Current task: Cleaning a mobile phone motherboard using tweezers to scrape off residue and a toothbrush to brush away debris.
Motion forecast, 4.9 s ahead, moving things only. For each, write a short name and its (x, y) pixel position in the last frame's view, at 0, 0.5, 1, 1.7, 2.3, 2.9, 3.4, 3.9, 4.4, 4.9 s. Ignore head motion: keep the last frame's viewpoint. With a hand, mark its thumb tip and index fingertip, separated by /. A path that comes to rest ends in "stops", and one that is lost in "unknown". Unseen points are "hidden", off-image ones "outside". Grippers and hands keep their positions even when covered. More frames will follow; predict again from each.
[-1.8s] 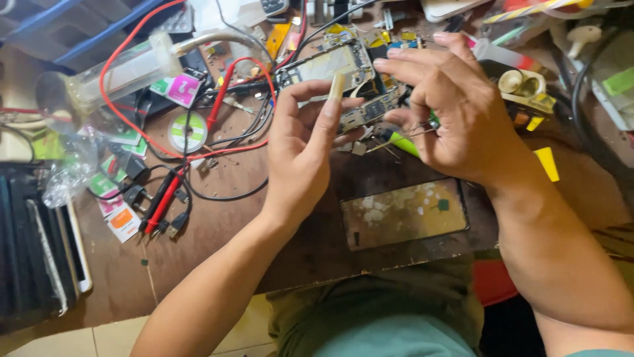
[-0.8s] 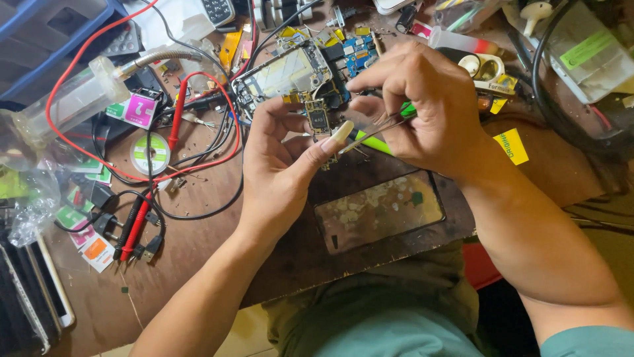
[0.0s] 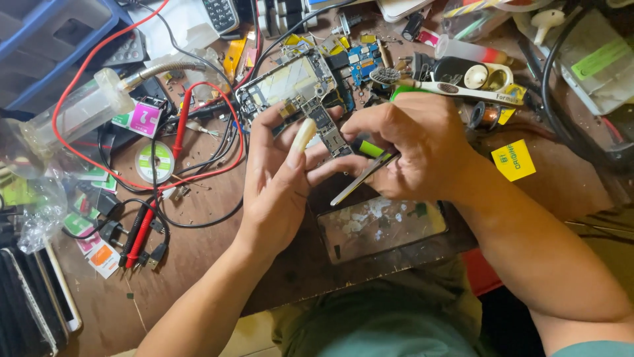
phone motherboard: (327, 129) (320, 119) (318, 123) (324, 124) (324, 114) (310, 115) (310, 119) (312, 122) (319, 127) (323, 142)
metal tweezers: (365, 176) (356, 175) (342, 162) (357, 159) (366, 158) (430, 103) (406, 159) stops
white toothbrush with dark grip: (451, 89) (451, 89) (451, 89) (451, 89) (451, 89) (451, 89) (451, 89) (449, 82) (410, 72) (381, 91)
left hand: (300, 154)/(288, 108) (261, 149)/(276, 97) (262, 125)/(282, 116) (271, 124)/(286, 120) (280, 131)/(294, 90) (259, 124)/(282, 89) (270, 133)/(272, 92) (272, 131)/(278, 112) (273, 137)/(288, 107) (260, 118)/(303, 93)
right hand: (339, 161)/(351, 129) (329, 188)/(353, 131) (351, 139)/(358, 121) (357, 135)/(362, 106) (357, 126)/(368, 99) (448, 111)/(464, 108) (417, 131)/(435, 124) (457, 91)/(470, 85) (452, 60)/(446, 48) (371, 85)/(398, 81)

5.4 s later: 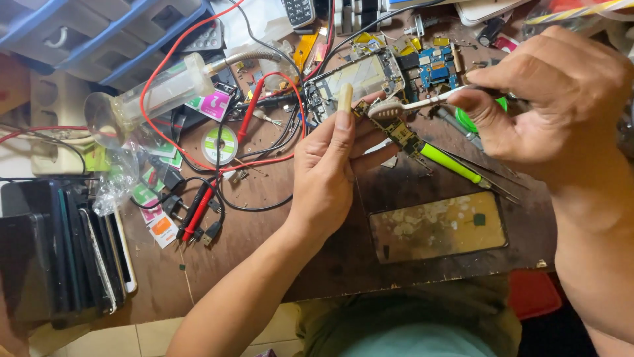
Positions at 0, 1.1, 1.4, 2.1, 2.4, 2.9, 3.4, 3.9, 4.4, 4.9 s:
phone motherboard: (396, 131) (394, 127) (399, 135) (403, 143) (404, 145) (389, 126) (376, 120) (361, 112) (355, 109) (361, 109)
white toothbrush with dark grip: (454, 94) (451, 111) (447, 117) (461, 99) (460, 106) (471, 101) (457, 111) (442, 117) (442, 120) (451, 114)
left hand: (347, 115)/(377, 97) (340, 116)/(369, 108) (347, 118)/(373, 110) (352, 122)/(374, 119) (349, 124)/(368, 109) (337, 117)/(355, 133) (325, 113)/(342, 126) (308, 108)/(332, 115) (302, 106)/(332, 89) (310, 108)/(330, 117)
right hand: (439, 93)/(472, 80) (442, 112)/(469, 100) (431, 118)/(463, 107) (447, 92)/(476, 85) (448, 107)/(473, 95) (454, 92)/(487, 90) (438, 106)/(468, 105) (422, 116)/(458, 108) (430, 117)/(462, 105) (445, 115)/(469, 95)

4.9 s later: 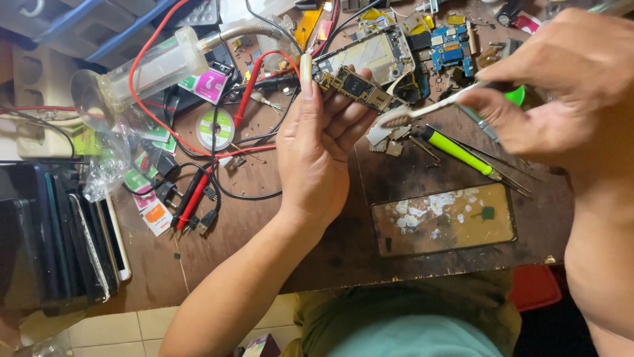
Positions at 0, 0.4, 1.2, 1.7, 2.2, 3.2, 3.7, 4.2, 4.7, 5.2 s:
phone motherboard: (364, 90) (366, 89) (406, 120) (407, 124) (411, 123) (428, 120) (416, 97) (428, 100) (407, 75) (387, 68)
white toothbrush with dark grip: (464, 94) (466, 88) (454, 82) (456, 84) (448, 87) (458, 87) (515, 53) (520, 59) (523, 37) (465, 64)
left hand: (309, 88)/(331, 99) (311, 92)/(327, 89) (345, 100)/(366, 94) (353, 103)/(374, 101) (345, 105)/(381, 103) (373, 114)/(394, 84) (362, 103)/(367, 65) (370, 104)/(404, 99) (362, 100)/(380, 82) (352, 102)/(366, 82)
right hand: (454, 98)/(481, 76) (449, 83)/(483, 75) (445, 73)/(487, 63) (444, 82)/(485, 73) (433, 79)/(477, 75) (454, 67)/(476, 83) (489, 88)/(504, 62) (471, 70)/(489, 67) (544, 51)/(535, 12) (466, 52)/(484, 63)

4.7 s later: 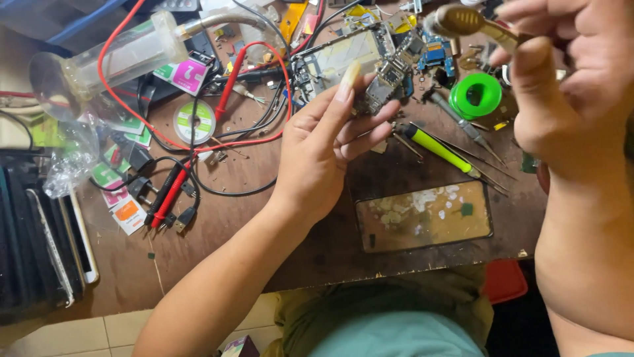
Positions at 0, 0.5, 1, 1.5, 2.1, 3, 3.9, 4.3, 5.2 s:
phone motherboard: (393, 71) (374, 64) (377, 60) (381, 64) (389, 72) (377, 54) (379, 54) (366, 53) (375, 54)
white toothbrush with dark grip: (505, 38) (448, 63) (434, 75) (491, 35) (483, 36) (424, 89) (424, 92) (450, 76) (444, 80)
left hand: (349, 94)/(367, 77) (338, 96)/(353, 77) (335, 92)/(354, 77) (338, 95)/(356, 80) (347, 98)/(368, 84) (329, 92)/(356, 68) (328, 93)/(354, 68) (323, 95)/(337, 70) (329, 96)/(347, 72)
right hand: (525, 51)/(515, 14) (450, 51)/(466, 63) (427, 67)/(453, 69) (505, 32)/(511, 28) (495, 28)/(510, 39) (413, 82)/(452, 78) (413, 97)/(443, 87) (442, 79)/(472, 74) (437, 85)/(474, 73)

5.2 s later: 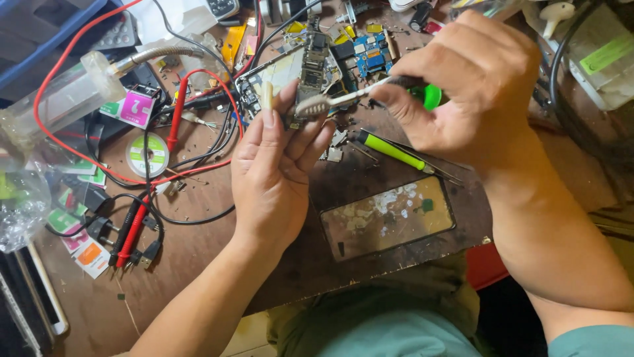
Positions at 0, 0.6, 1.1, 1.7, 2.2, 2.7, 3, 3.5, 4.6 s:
phone motherboard: (311, 69) (356, 99) (376, 117) (332, 123) (337, 135) (340, 141) (342, 143) (347, 141) (341, 136)
white toothbrush with dark grip: (374, 89) (447, 26) (416, 72) (420, 102) (395, 110) (398, 106) (398, 107) (411, 97) (407, 99)
left hand: (271, 116)/(290, 90) (308, 128)/(335, 103) (354, 153)/(365, 122) (356, 158)/(322, 104) (361, 159)/(335, 120) (367, 163)/(338, 126) (371, 164)/(340, 127) (371, 165)/(345, 123) (369, 156)/(339, 113)
right hand: (366, 95)/(403, 78) (397, 62)/(403, 44) (389, 84)/(421, 108) (426, 46)/(424, 64) (397, 52)/(427, 81) (403, 51)/(442, 80) (403, 51)/(436, 81) (423, 31)/(450, 70) (406, 47)/(443, 71)

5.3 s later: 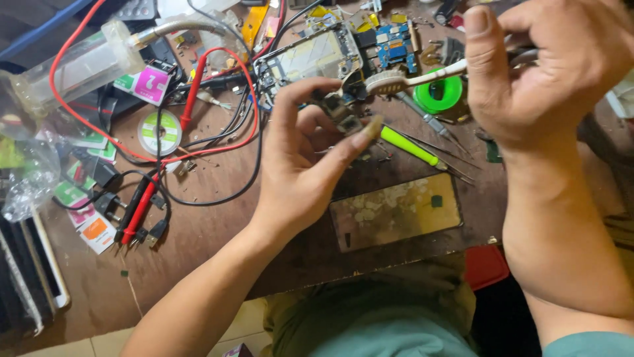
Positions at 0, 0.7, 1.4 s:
phone motherboard: (337, 109) (319, 107) (327, 107)
white toothbrush with dark grip: (454, 69) (424, 78) (456, 105)
left hand: (370, 137)/(336, 92) (317, 105)/(291, 71) (250, 91)/(302, 61)
right hand: (475, 20)/(501, 46) (421, 59)/(455, 59) (446, 113)/(479, 103)

